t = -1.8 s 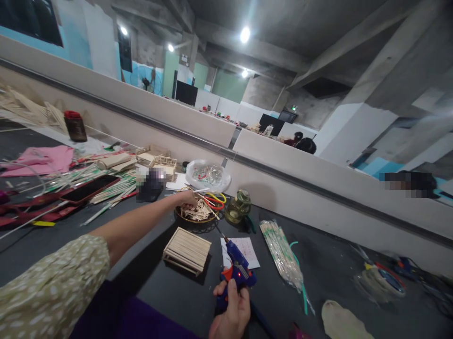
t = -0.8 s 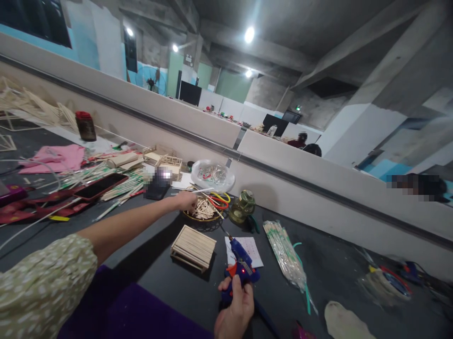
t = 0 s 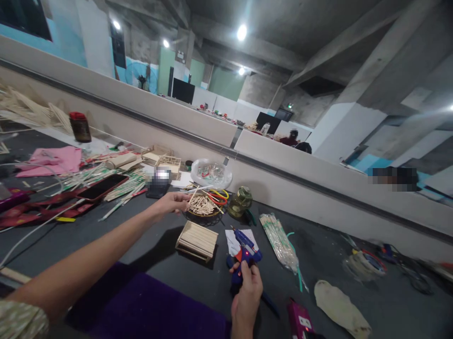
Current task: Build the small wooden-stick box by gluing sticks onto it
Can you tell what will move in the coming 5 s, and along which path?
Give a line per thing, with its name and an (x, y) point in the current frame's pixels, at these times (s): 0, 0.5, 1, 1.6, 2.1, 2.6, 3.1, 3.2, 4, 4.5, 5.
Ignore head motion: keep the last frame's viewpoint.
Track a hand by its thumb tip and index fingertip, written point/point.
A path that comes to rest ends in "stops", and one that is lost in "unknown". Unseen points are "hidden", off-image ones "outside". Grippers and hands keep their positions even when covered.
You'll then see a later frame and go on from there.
blue hot glue gun: (247, 251) (252, 257) (252, 259) (264, 260) (243, 259) (241, 247) (254, 246) (253, 248) stops
short wooden stick: (192, 198) (183, 199) (192, 209) (204, 224) (204, 257) (204, 255) (204, 258) (204, 259) (210, 261) (214, 250) (213, 248)
left hand: (190, 207)/(195, 201) (180, 210)/(183, 208) (191, 206)/(190, 204) (201, 237)/(198, 240) (204, 265)/(200, 269) (203, 264)/(198, 270) (204, 264)/(200, 270) (204, 264)/(200, 270) (208, 261)/(205, 270) (209, 229)/(215, 228) (212, 235)/(211, 239)
right hand: (244, 260)/(243, 257) (249, 267)/(249, 261) (249, 273)/(251, 263) (262, 274)/(267, 260) (251, 274)/(249, 257) (248, 260)/(245, 246) (259, 250)/(258, 248) (258, 252)/(257, 251) (214, 248)/(213, 257) (216, 239)/(216, 250) (215, 238)/(216, 247)

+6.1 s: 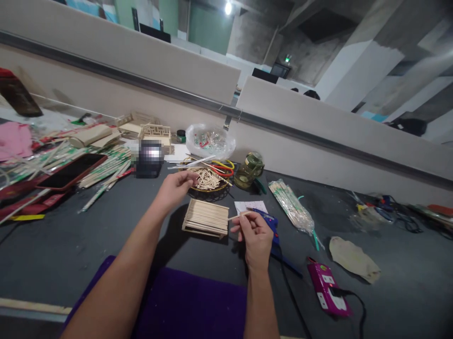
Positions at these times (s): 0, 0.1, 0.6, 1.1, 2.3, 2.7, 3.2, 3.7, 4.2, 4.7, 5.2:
short wooden stick: (239, 217) (240, 216) (245, 225) (236, 235) (228, 226) stops
left hand: (196, 181)/(199, 178) (198, 182)/(200, 179) (232, 222)/(235, 224) (228, 217)/(232, 220) (223, 213)/(223, 216) (223, 213)/(223, 215) (223, 214)/(224, 214) (222, 217)/(226, 214) (222, 217)/(228, 214) (222, 219)/(233, 220) (225, 220)/(232, 220)
right hand: (242, 216)/(241, 215) (243, 217)/(243, 216) (246, 229)/(247, 225) (233, 226)/(232, 227) (226, 218)/(228, 221) (227, 218)/(228, 219) (226, 218)/(228, 218) (225, 218)/(227, 218) (227, 218)/(227, 218) (227, 220)/(228, 220) (226, 220)/(228, 221)

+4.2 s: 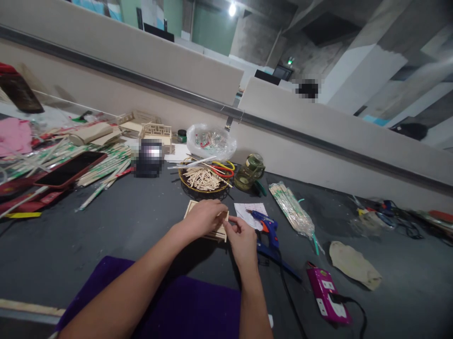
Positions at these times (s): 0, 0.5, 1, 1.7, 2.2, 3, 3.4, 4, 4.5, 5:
short wooden stick: (226, 228) (226, 230) (226, 231) (226, 233) (225, 233) (220, 228) (218, 224) (220, 221) (218, 212) (217, 213)
wooden-stick box: (206, 221) (206, 221) (206, 221) (206, 221) (206, 221) (198, 239) (198, 240) (199, 238) (204, 237) (202, 236)
left hand: (221, 219)/(228, 216) (221, 221)/(232, 222) (224, 222)/(232, 222) (173, 166)/(172, 161) (196, 186)/(196, 188) (185, 227)/(188, 226) (216, 218)/(211, 219) (211, 212)/(211, 212) (210, 207)/(210, 208) (207, 205)/(207, 205)
right hand: (226, 220)/(226, 220) (226, 222)/(227, 222) (225, 223)/(227, 224) (225, 222)/(226, 223) (224, 222)/(226, 223) (220, 227)/(217, 225) (218, 228)/(215, 230) (229, 223)/(226, 219) (229, 217)/(226, 216) (228, 217)/(224, 217)

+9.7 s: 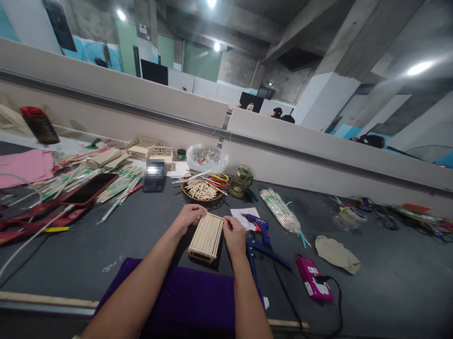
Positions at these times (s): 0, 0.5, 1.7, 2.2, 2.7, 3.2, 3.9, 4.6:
short wooden stick: (216, 216) (218, 215) (218, 219) (211, 211) (211, 210) (209, 209) (212, 210) (218, 221)
dark blue cutting pliers: (251, 247) (251, 247) (251, 247) (251, 247) (250, 246) (274, 241) (238, 225) (232, 225)
left hand: (207, 213)/(207, 214) (210, 210)/(211, 204) (219, 219)/(222, 220) (214, 211)/(215, 215) (213, 211)/(213, 214) (212, 209)/(212, 212) (217, 212)/(215, 215) (225, 224)/(223, 229)
right hand: (227, 221)/(222, 219) (229, 222)/(223, 220) (225, 221)/(220, 216) (242, 256)/(253, 238) (256, 267)/(262, 242) (273, 250)/(269, 235) (235, 235)/(237, 219) (226, 238)/(228, 228)

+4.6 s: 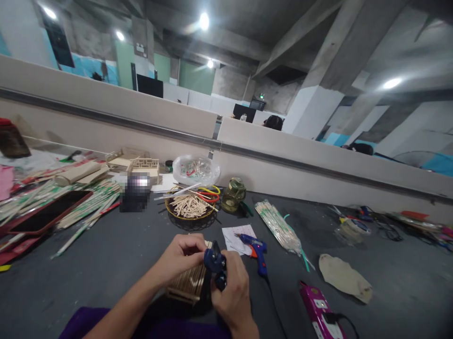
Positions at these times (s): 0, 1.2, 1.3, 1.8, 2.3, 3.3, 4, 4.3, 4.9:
short wooden stick: (202, 252) (202, 255) (202, 255) (203, 248) (201, 246) (201, 239) (201, 238) hidden hidden
dark blue cutting pliers: (216, 263) (212, 270) (211, 270) (214, 261) (210, 249) (214, 248) (213, 250) (214, 249) (213, 244)
left hand: (211, 256)/(208, 263) (210, 268)/(204, 266) (210, 269)/(203, 267) (211, 255)/(210, 255) (207, 243)/(200, 248) (213, 246)/(208, 239) (218, 244)/(210, 247) (218, 241)/(209, 246) (218, 239)/(207, 242)
right hand: (213, 273)/(216, 259) (212, 285)/(211, 274) (212, 285)/(211, 274) (210, 270)/(211, 271) (204, 260)/(207, 261) (209, 259)/(209, 260) (211, 258)/(213, 261) (212, 257)/(213, 264) (214, 256)/(213, 263)

